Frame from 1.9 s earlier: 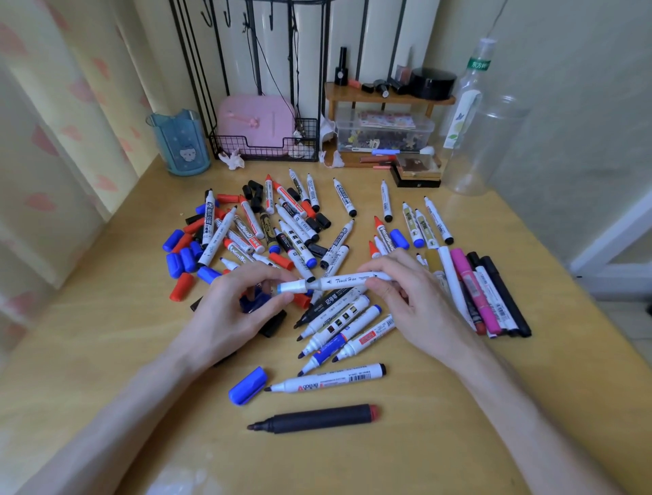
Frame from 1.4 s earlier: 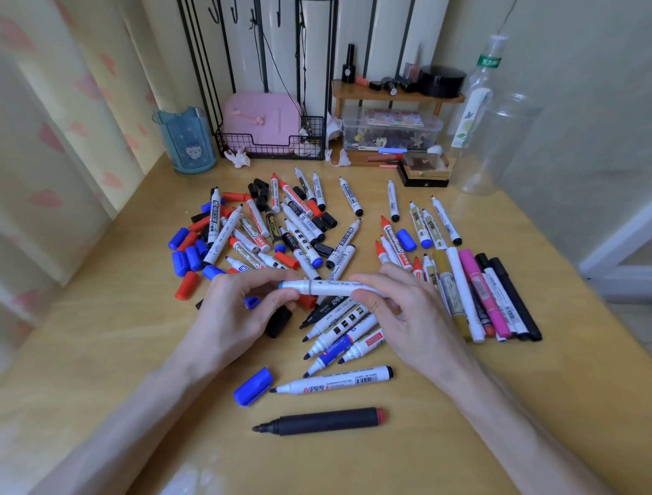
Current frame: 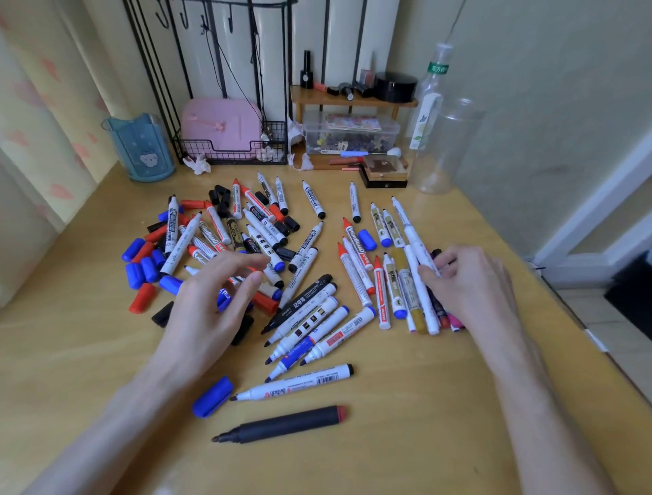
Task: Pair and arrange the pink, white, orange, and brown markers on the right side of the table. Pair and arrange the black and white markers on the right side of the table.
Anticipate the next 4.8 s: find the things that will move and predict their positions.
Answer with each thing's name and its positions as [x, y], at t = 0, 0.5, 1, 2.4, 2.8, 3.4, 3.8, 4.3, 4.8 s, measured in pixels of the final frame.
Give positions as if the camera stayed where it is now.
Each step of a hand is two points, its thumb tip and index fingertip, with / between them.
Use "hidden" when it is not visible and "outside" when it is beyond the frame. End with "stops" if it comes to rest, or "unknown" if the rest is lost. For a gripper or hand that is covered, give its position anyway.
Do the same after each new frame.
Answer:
white marker with light blue ends: [423, 255] [423, 263] [418, 283] stops
thick black marker with red end: [282, 425] [282, 425] [282, 425] [282, 425] [282, 425] [294, 354] [286, 274] [272, 259] [276, 252]
left hand: [256, 277]/[267, 264] [261, 280]/[274, 270] [261, 282]/[274, 270] [253, 280]/[265, 274] [232, 272]/[244, 267] [138, 250]/[157, 239] [140, 267]/[143, 252] [177, 266]/[174, 242] [174, 271]/[182, 261]
right hand: [424, 265]/[435, 271] [426, 267]/[434, 266] [409, 264]/[416, 252] [349, 282]/[353, 280] unknown

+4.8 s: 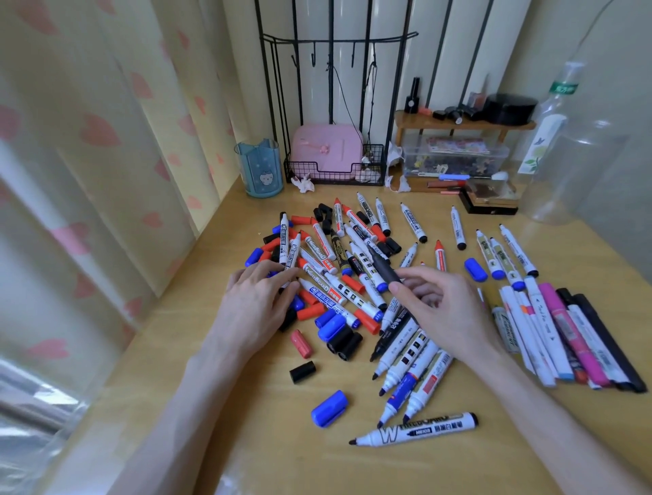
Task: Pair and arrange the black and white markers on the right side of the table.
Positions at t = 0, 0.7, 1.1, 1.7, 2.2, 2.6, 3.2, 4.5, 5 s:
thick black marker with red end: [389, 275] [410, 286] [411, 286] [412, 286] [410, 289] [409, 291] [411, 291] [408, 318] [412, 319]
pinkish red cap: [302, 344] [302, 344] [302, 344] [302, 344] [302, 344] [302, 344] [310, 297] [362, 313] [370, 315]
left hand: [293, 283]/[295, 272] [264, 267]/[269, 252] [263, 272]/[253, 263] [231, 277]/[229, 277] [310, 314]/[306, 301] [308, 311]/[308, 304] [315, 305]/[313, 299] [366, 316]/[363, 306] [372, 318]/[371, 308]
right hand: [394, 288]/[393, 270] [405, 286]/[404, 274] [407, 287]/[406, 276] [410, 287]/[408, 278] [407, 292]/[405, 278] [405, 292]/[402, 281] [407, 291]/[402, 279] [413, 321]/[400, 302] [417, 319]/[407, 302]

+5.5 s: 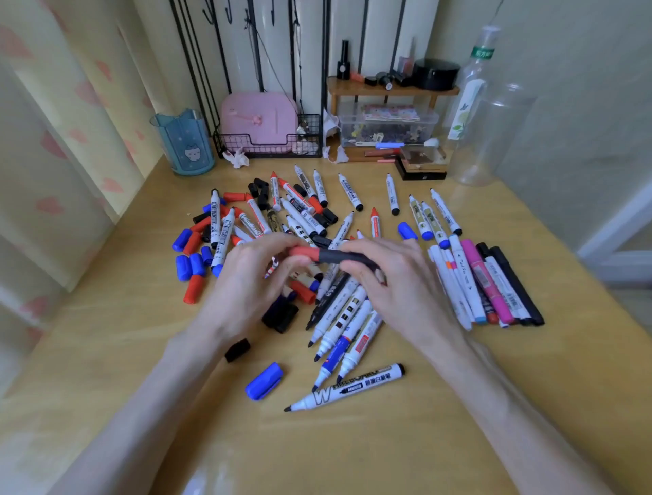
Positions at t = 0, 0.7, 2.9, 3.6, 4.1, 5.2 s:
thick black marker with red end: [346, 258] [474, 287] [453, 285] stops
pinkish red cap: [305, 253] [445, 248] [438, 251] stops
white whiteboard marker with large W: [346, 389] [346, 389] [353, 378] [375, 271] [356, 279] [334, 289]
short black cap: [237, 350] hidden [260, 321] [298, 278] [296, 280] [298, 289]
left hand: [309, 257]/[309, 251] [352, 262]/[364, 251] [262, 333]/[253, 326] [299, 289]/[300, 276] [296, 288]/[299, 273] [295, 290]/[302, 281]
right hand: [346, 265]/[342, 250] [441, 261]/[452, 252] [359, 363]/[348, 361] [383, 274]/[364, 261] [368, 280]/[349, 266] [343, 293]/[333, 275]

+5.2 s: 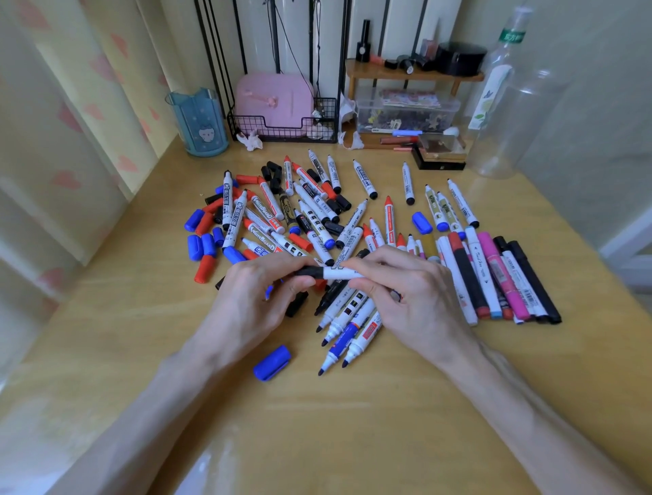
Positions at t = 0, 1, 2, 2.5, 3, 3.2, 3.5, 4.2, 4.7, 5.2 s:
white whiteboard marker with large W: [348, 274] [475, 274] [454, 269] stops
short black cap: [311, 272] [444, 234] stops
glossy black cap: [296, 304] hidden [297, 299] [290, 277] [293, 272] [293, 272] [293, 274] [299, 278] [298, 277] [289, 271]
white marker with black tip and lettering: [337, 306] [337, 306] [337, 306] [337, 306] [337, 306] [337, 306] [337, 306] [345, 295] [329, 314] [317, 327]
left hand: [307, 273]/[315, 265] [348, 261]/[356, 243] [300, 314]/[288, 298] [285, 288]/[279, 282] [291, 281]/[296, 265] [290, 281]/[296, 264] [291, 283]/[297, 265] [298, 288]/[305, 268] [297, 286]/[304, 266] [290, 279]/[293, 264]
right hand: [356, 279]/[347, 261] [442, 248]/[454, 243] [372, 274]/[369, 270] [385, 315]/[370, 303] [392, 338]/[379, 287] [396, 328]/[389, 276] [366, 298]/[369, 272] [330, 291]/[365, 261] [344, 288]/[362, 269] [308, 326]/[297, 323]

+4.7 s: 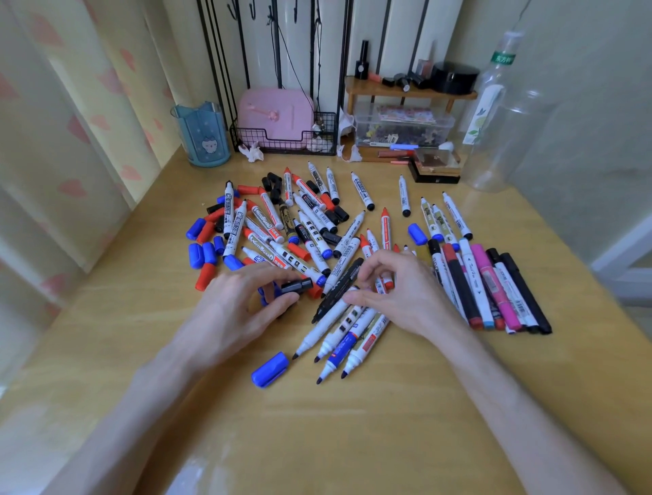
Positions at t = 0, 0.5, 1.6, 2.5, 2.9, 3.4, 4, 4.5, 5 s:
glossy black cap: [296, 286] [289, 279] [295, 273] [305, 286] [307, 289] [301, 277] [272, 263] [285, 275] [290, 277]
white marker with black tip and lettering: [326, 322] [315, 334] [378, 268] [348, 286] [342, 288] [347, 268] [325, 326] [332, 317] [332, 317]
left hand: [296, 294]/[302, 275] [289, 287]/[292, 273] [292, 280]/[296, 267] [305, 290]/[310, 277] [306, 289]/[313, 279] [295, 273]/[302, 287] [273, 265]/[283, 257] [292, 279]/[299, 264] [296, 284]/[300, 266]
right hand: [341, 297]/[359, 278] [306, 333]/[295, 331] [370, 267]/[361, 264] [347, 287]/[336, 269] [348, 290]/[336, 273] [378, 265]/[356, 253] [333, 314]/[316, 307] [337, 283]/[328, 285] [352, 278]/[344, 273]

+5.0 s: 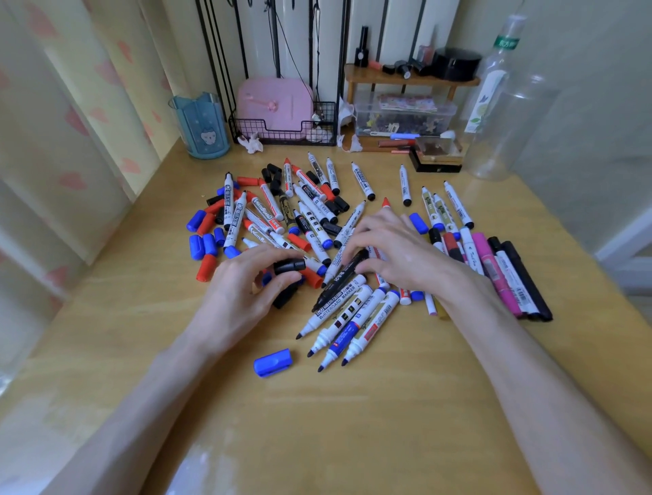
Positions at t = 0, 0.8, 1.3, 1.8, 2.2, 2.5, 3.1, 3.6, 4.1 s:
glossy black cap: [289, 266] [294, 268] [292, 268] [292, 270] [297, 272] [263, 246] [306, 295] [308, 306] [308, 306]
slim black marker: [341, 279] [368, 258] [359, 256] [340, 267] [338, 268] [366, 233] [367, 246] [364, 252] [355, 257]
matte black cap: [285, 296] [285, 296] [285, 296] [285, 296] [285, 296] [285, 296] [285, 296] [284, 290] [291, 266]
left hand: [295, 273]/[299, 255] [299, 275]/[298, 262] [298, 274]/[298, 260] [300, 274]/[303, 266] [307, 271]/[311, 270] [261, 250]/[273, 250] [316, 305]/[309, 280] [281, 302]/[271, 290] [288, 279]/[292, 262]
right hand: [352, 267]/[343, 263] [389, 259]/[381, 254] [385, 260]/[375, 253] [379, 267]/[354, 255] [366, 268]/[349, 254] [409, 240]/[387, 218] [390, 251]/[377, 237] [385, 258]/[371, 243] [376, 263]/[361, 245]

